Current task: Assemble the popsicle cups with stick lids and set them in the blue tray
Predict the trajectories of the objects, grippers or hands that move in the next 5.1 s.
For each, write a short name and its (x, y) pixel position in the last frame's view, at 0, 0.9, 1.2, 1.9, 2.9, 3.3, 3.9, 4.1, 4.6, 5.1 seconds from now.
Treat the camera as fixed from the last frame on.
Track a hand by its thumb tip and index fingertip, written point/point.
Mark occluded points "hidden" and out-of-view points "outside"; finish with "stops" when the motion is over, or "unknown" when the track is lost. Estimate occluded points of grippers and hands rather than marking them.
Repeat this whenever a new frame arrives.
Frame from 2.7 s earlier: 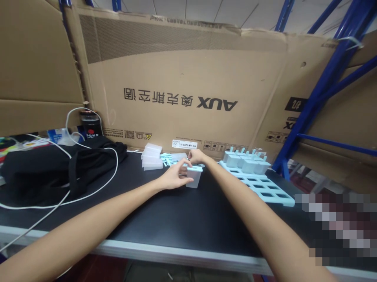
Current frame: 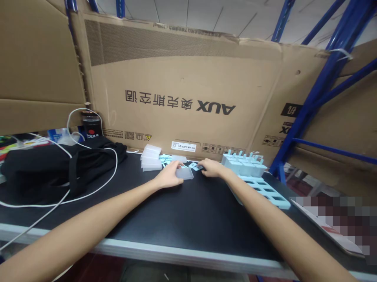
translucent popsicle cup: (184, 173) (188, 171) (187, 170) (189, 182) (193, 181) (193, 180) (254, 168) (264, 175) stops
light blue cup lid: (199, 167) (195, 166) (193, 168) (194, 178) (195, 171) (194, 171) (254, 160) (267, 167) (266, 168) (266, 171)
light blue popsicle stick: hidden hidden hidden (191, 163) (198, 149) (197, 161) (258, 156) (260, 159) (265, 164) (269, 168)
left hand: (181, 179)/(184, 167) (189, 179)/(186, 164) (190, 177)/(188, 158) (189, 175)/(191, 172) (193, 185)/(190, 172) (193, 185)/(189, 172) (194, 186)/(191, 174) (194, 187)/(193, 178) (193, 186)/(193, 181) (188, 181)/(189, 177)
right hand: (204, 171)/(198, 167) (197, 167)/(196, 167) (195, 168)/(195, 171) (192, 164)/(190, 168) (197, 158)/(197, 156) (196, 171)/(194, 167) (263, 164)/(255, 160) (274, 172)/(268, 168) (272, 174)/(266, 169) (272, 177)/(265, 172)

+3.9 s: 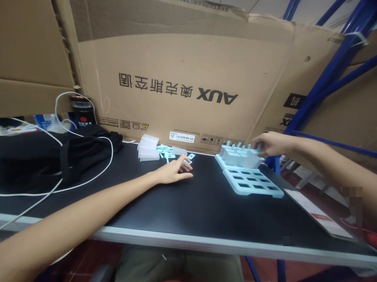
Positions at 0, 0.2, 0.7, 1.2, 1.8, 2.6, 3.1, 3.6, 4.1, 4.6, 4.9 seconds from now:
translucent popsicle cup: (253, 159) (262, 166) (261, 166) (261, 168) (265, 170) stops
translucent popsicle cup: (150, 141) (150, 141) (150, 141) (150, 141) (151, 141) (170, 135) (191, 166) (190, 167) (193, 170) (195, 187) (191, 173)
light blue cup lid: (254, 151) (265, 159) (264, 159) (264, 162) (268, 164) stops
light blue cup lid: hidden hidden hidden hidden (186, 159) (198, 159) (196, 157) (192, 159) (196, 164) (202, 188) (198, 172)
light blue popsicle stick: (258, 147) (260, 150) (263, 155) (267, 159) stops
light blue popsicle stick: hidden hidden hidden hidden hidden hidden hidden hidden hidden (168, 154) (175, 149)
left hand: (192, 176)/(190, 165) (192, 177)/(191, 168) (191, 176)/(191, 172) (186, 172)/(187, 168) (150, 143)/(145, 137) (165, 131)/(163, 127) (189, 164)/(184, 152) (189, 164)/(186, 158) (190, 170)/(193, 165) (190, 189)/(199, 192) (192, 176)/(197, 172)
right hand: (261, 155)/(254, 152) (271, 163)/(265, 160) (269, 165)/(263, 161) (268, 168)/(262, 163) (186, 163)/(187, 160) (200, 158)/(199, 158) (196, 155)/(194, 156) (193, 156)/(194, 159) (190, 150)/(189, 155) (168, 161)/(168, 156) (178, 155)/(177, 152)

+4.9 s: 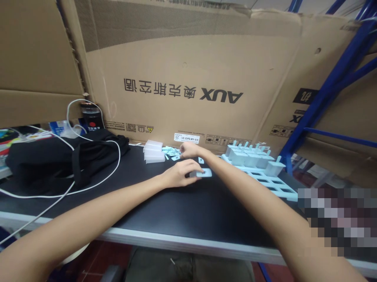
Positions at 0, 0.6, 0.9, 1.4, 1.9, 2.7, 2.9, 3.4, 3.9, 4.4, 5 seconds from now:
translucent popsicle cup: (197, 174) (196, 168) (204, 165) (260, 165) (260, 167) stops
translucent popsicle cup: (188, 154) (188, 154) (188, 154) (188, 154) (188, 154) (194, 154) (198, 153) (202, 157) (197, 160) (197, 166) (194, 168)
light blue cup lid: (204, 173) (197, 159) (204, 156) (261, 157) (261, 161) stops
light blue cup lid: (201, 161) (201, 161) (201, 161) (201, 161) (201, 161) (204, 162) (212, 161) (207, 156) (202, 155) (200, 162) (194, 156)
light blue popsicle stick: (180, 150) (198, 149) (208, 151) hidden hidden hidden hidden hidden hidden hidden hidden
left hand: (198, 178)/(203, 173) (195, 166)/(186, 158) (197, 167)/(188, 160) (195, 169)/(192, 167) (194, 169)/(192, 169) (192, 158)/(188, 152) (196, 157)/(193, 148) (201, 164)/(199, 150) (199, 166)/(195, 153) (198, 169)/(200, 156) (196, 161)/(192, 158)
right hand: (183, 156)/(182, 154) (198, 159)/(195, 156) (209, 161)/(204, 155) (268, 161)/(263, 159) (270, 163)/(261, 162) (205, 164)/(206, 163) (212, 163)/(211, 161) (205, 155)/(204, 154) (201, 154)/(207, 160) (197, 156)/(198, 163) (197, 157)/(195, 157)

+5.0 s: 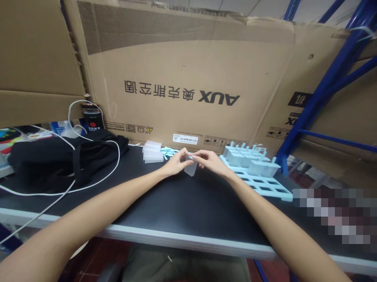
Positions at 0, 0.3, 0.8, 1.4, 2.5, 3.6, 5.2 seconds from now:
translucent popsicle cup: (190, 168) (190, 167) (196, 187) (191, 167) (184, 164) (243, 164) (243, 166)
translucent popsicle cup: hidden hidden hidden (155, 144) (155, 144) (155, 144) (145, 134)
light blue cup lid: (191, 157) (190, 156) (202, 190) (196, 165) (186, 156) (245, 156) (245, 160)
light blue popsicle stick: hidden hidden (181, 152) (183, 153) (195, 145) (249, 153) hidden
left hand: (194, 161)/(190, 158) (193, 163)/(188, 159) (198, 195)/(210, 189) (200, 171)/(199, 167) (193, 156)/(188, 157) (196, 177)/(199, 169) (142, 131)/(139, 131)
right hand: (194, 157)/(192, 158) (195, 158)/(194, 160) (183, 155)/(178, 153) (187, 157)/(185, 154) (194, 144)/(198, 145) (255, 162)/(249, 157) (182, 159)/(183, 159)

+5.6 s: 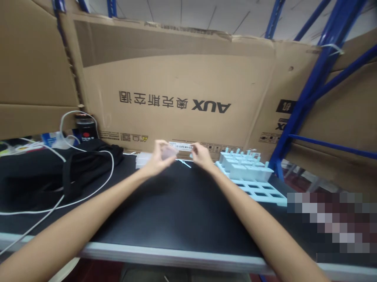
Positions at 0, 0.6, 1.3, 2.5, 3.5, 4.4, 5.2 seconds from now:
translucent popsicle cup: (169, 154) (180, 175) (182, 179) (179, 170) (272, 180) (269, 179) (269, 179)
translucent popsicle cup: hidden hidden hidden hidden (146, 160) (144, 161) (154, 155)
light blue cup lid: (192, 151) (183, 171) (187, 178) (180, 162) (274, 174) stops
light blue popsicle stick: hidden hidden hidden (182, 156) (277, 169) (273, 169) (273, 169)
left hand: (173, 156)/(166, 146) (189, 178)/(184, 168) (187, 179)/(185, 173) (183, 173)/(180, 158) (146, 155)/(143, 154) (144, 150)/(137, 148) (160, 155)/(156, 148)
right hand: (192, 152)/(190, 147) (181, 163)/(181, 160) (184, 151)/(182, 154) (184, 168)/(183, 162) (262, 160)/(268, 168) (163, 158)/(159, 154) (200, 159)/(199, 158)

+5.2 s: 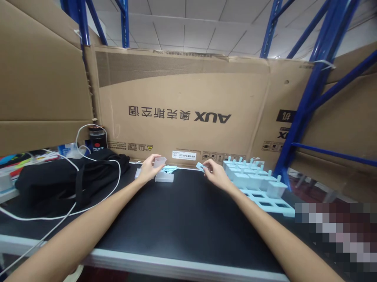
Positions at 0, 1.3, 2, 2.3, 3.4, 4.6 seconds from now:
translucent popsicle cup: (159, 164) (190, 191) (188, 186) (187, 185) (256, 186) (255, 188)
translucent popsicle cup: (164, 178) (164, 178) (164, 178) (164, 178) hidden (171, 173)
light blue cup lid: (200, 167) (196, 186) (189, 178) (188, 176) (257, 179) (257, 183)
light blue popsicle stick: hidden (174, 168) (185, 150) (192, 162) hidden (258, 179)
left hand: (165, 164)/(162, 157) (195, 192)/(194, 187) (189, 190)/(189, 176) (190, 189)/(189, 177) (175, 183)/(175, 178) (171, 178)/(172, 165)
right hand: (203, 169)/(203, 167) (177, 168)/(175, 166) (185, 159)/(185, 157) (191, 174)/(191, 169) (267, 184)/(258, 181) (180, 174)/(174, 172)

